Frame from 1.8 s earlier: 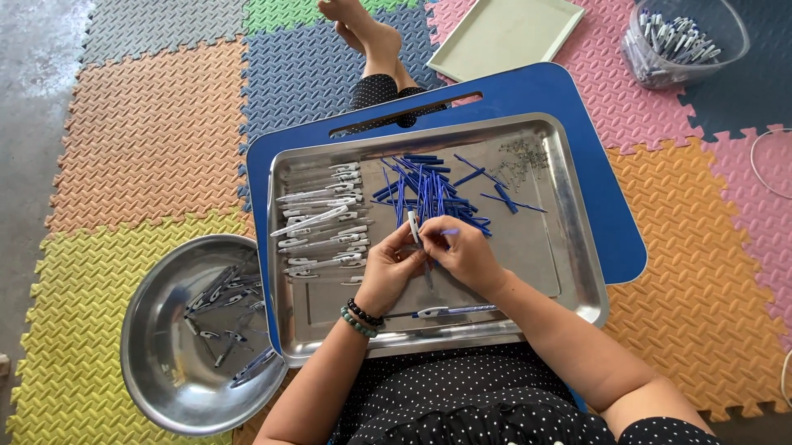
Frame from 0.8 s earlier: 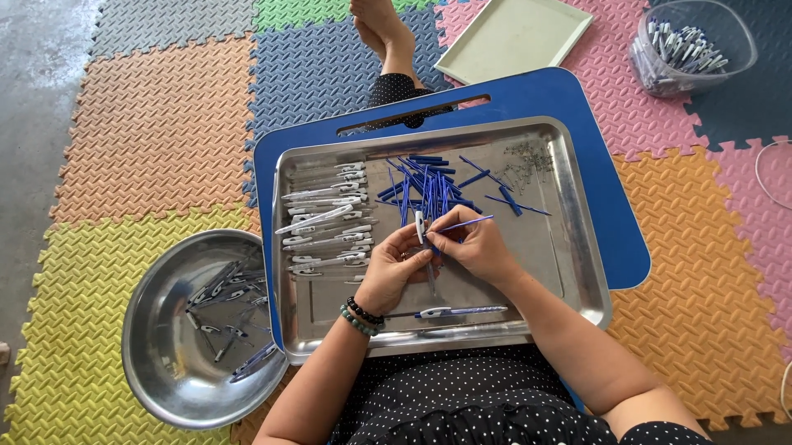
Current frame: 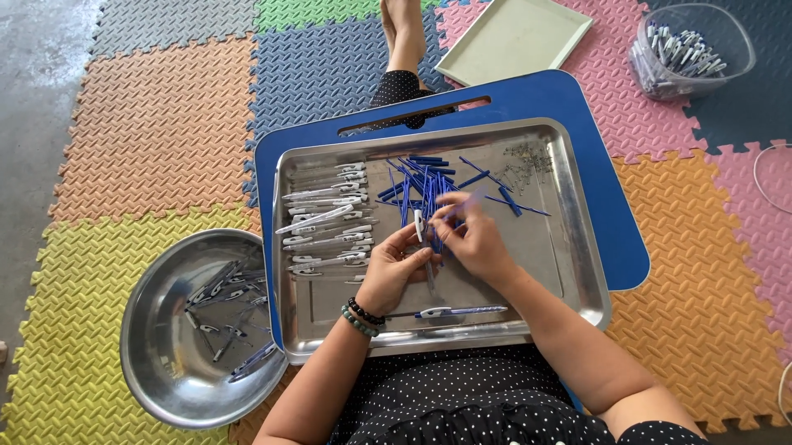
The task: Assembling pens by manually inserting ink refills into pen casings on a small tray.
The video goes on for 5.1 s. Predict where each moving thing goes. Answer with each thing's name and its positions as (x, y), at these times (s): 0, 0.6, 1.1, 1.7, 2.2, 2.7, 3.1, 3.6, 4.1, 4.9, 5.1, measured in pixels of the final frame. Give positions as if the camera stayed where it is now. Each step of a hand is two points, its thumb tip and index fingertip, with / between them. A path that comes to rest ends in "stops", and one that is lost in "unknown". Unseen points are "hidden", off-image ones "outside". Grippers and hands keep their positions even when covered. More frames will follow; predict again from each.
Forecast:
clear pen casing with white clip: (423, 244) (436, 260) (432, 267) (410, 269) (405, 264) (401, 241) (363, 190) hidden hidden hidden hidden
clear pen with white clip and blue insert: (460, 310) (460, 310) (460, 310) (460, 310) (460, 310) (460, 310) (460, 310) (460, 310) (458, 302) (427, 280) (411, 257)
thin blue ink refill: (457, 206) hidden hidden (445, 217) (450, 208) (442, 215) (515, 158) (501, 179) (494, 173) (483, 163) (479, 159)
left hand: (429, 250)/(421, 221) (438, 271)/(440, 240) (434, 275)/(436, 229) (414, 248)/(424, 235) (408, 244)/(420, 233) (399, 231)/(413, 231) (363, 200)/(353, 176) (324, 198)/(327, 186) (434, 314)/(430, 296) (420, 274)/(415, 256) (394, 225)/(404, 215)
right hand: (433, 224)/(439, 199) (439, 211)/(442, 224) (465, 187)/(462, 196) (460, 196)/(446, 202) (452, 210)/(445, 214) (438, 225)/(437, 226) (499, 170)/(502, 166) (512, 198)/(515, 193) (482, 191)/(482, 181) (475, 197)/(474, 189) (477, 179)/(478, 176)

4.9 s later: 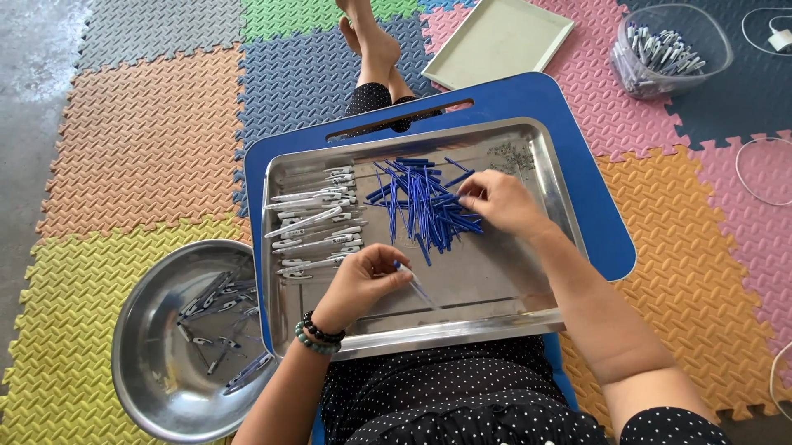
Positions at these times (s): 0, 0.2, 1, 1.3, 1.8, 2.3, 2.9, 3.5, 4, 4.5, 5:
clear pen with white clip and blue insert: (416, 283) (399, 261) (413, 256) (414, 252) (412, 248) (412, 246) (412, 245) (412, 247) (410, 248) (428, 265) (432, 281)
thin blue ink refill: (468, 168) (464, 164) (446, 221) (448, 224) (452, 226) (453, 233) (453, 235) (452, 239) (452, 215) (456, 202) (477, 219)
left hand: (410, 278)/(405, 261) (383, 231)/(393, 221) (413, 260)/(409, 232) (413, 261)/(403, 226) (413, 259)/(406, 231) (411, 257)/(408, 233) (415, 256)/(411, 234) (421, 258)/(411, 238) (417, 257)/(409, 237) (432, 275)/(428, 251) (436, 288)/(437, 261)
right hand: (462, 202)/(461, 194) (463, 184)/(464, 181) (418, 235)/(423, 231) (419, 238)/(424, 232) (421, 240)/(426, 234) (421, 243)/(425, 236) (423, 246)/(429, 239) (416, 246)/(425, 242) (430, 227)/(437, 204) (435, 223)/(437, 229) (513, 171)/(505, 175)

